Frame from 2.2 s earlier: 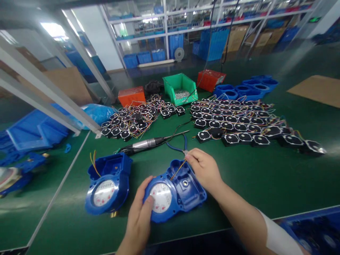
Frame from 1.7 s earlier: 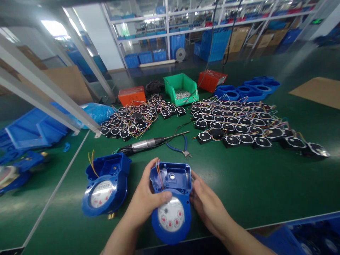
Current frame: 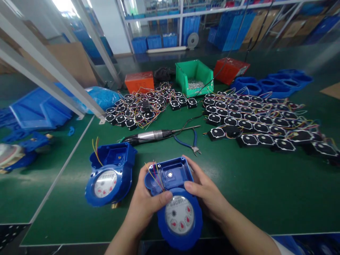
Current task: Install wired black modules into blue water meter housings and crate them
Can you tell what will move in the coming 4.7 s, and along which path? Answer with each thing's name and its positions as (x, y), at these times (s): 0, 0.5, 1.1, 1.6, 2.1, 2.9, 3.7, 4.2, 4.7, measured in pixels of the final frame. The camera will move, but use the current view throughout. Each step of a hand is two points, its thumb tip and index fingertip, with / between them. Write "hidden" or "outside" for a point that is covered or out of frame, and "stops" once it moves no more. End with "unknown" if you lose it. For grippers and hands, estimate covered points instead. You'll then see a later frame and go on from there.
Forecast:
blue water meter housing: (176, 200) (177, 200) (177, 199) (176, 199) (176, 199) (175, 198) (173, 197) (175, 198) (174, 193)
blue-handled cutting pliers: (190, 144) (190, 144) (190, 144) (188, 141) (184, 146) (171, 165) (168, 164) (168, 163) (196, 132)
left hand: (173, 190)/(155, 166) (173, 191)/(157, 164) (173, 190)/(159, 163) (169, 188)/(157, 164) (160, 186)/(156, 164) (159, 187)/(156, 164) (159, 185)/(155, 163) (161, 183)/(156, 162) (88, 170)/(79, 156)
right hand: (187, 183)/(183, 158) (188, 186)/(183, 158) (186, 185)/(184, 157) (189, 148)/(191, 144) (195, 168)/(195, 144) (178, 172)/(176, 141) (175, 172)/(169, 144) (176, 171)/(170, 141) (210, 130)/(212, 98)

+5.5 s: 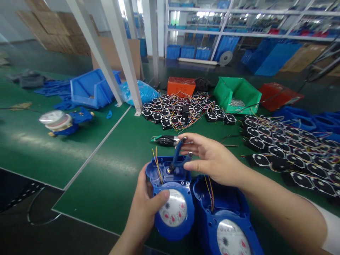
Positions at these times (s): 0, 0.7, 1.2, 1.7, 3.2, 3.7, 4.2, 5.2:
blue-handled cutting pliers: (179, 157) (164, 159) (254, 150) (266, 192) (259, 169) (269, 190) stops
wired black module: (211, 116) (211, 116) (211, 116) (211, 116) (211, 116) (212, 113) (214, 129) (267, 186)
left hand: (169, 187)/(155, 164) (169, 187)/(154, 164) (171, 188)/(156, 165) (204, 243)/(214, 231) (245, 247)/(257, 246) unknown
right hand: (184, 165)/(177, 139) (178, 165)/(177, 140) (318, 163)/(293, 110) (254, 200)/(243, 165) (245, 175)/(241, 157) (209, 119)/(214, 113) (215, 133)/(218, 127) (269, 197)/(260, 175)

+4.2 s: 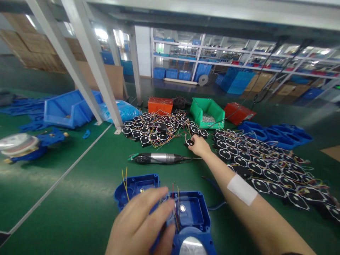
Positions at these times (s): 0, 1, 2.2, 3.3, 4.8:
wired black module: (190, 143) (210, 196) (191, 213) (191, 210) (189, 212)
wired black module: (204, 133) (204, 133) (204, 133) (203, 133) (149, 172)
left hand: (164, 212)/(172, 196) (195, 194)/(193, 196) (166, 227)/(171, 225) (200, 232)/(204, 228) (124, 180)/(126, 172)
right hand: (190, 147)/(192, 141) (215, 205)/(206, 186) (198, 214)/(190, 208) (199, 133)/(207, 131) (152, 184)/(147, 176)

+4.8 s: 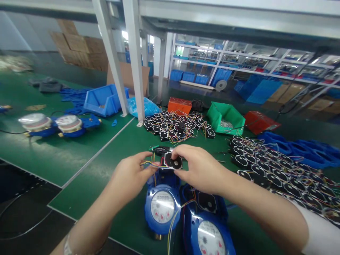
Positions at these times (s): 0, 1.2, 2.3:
wired black module: (173, 161) (157, 171) (166, 169)
silver and black electric screwdriver: (169, 150) (169, 150) (176, 147)
left hand: (157, 162)/(155, 157) (148, 173)/(151, 160) (187, 203)/(177, 171)
right hand: (180, 169)/(176, 162) (171, 177)/(167, 173) (178, 151)/(174, 144)

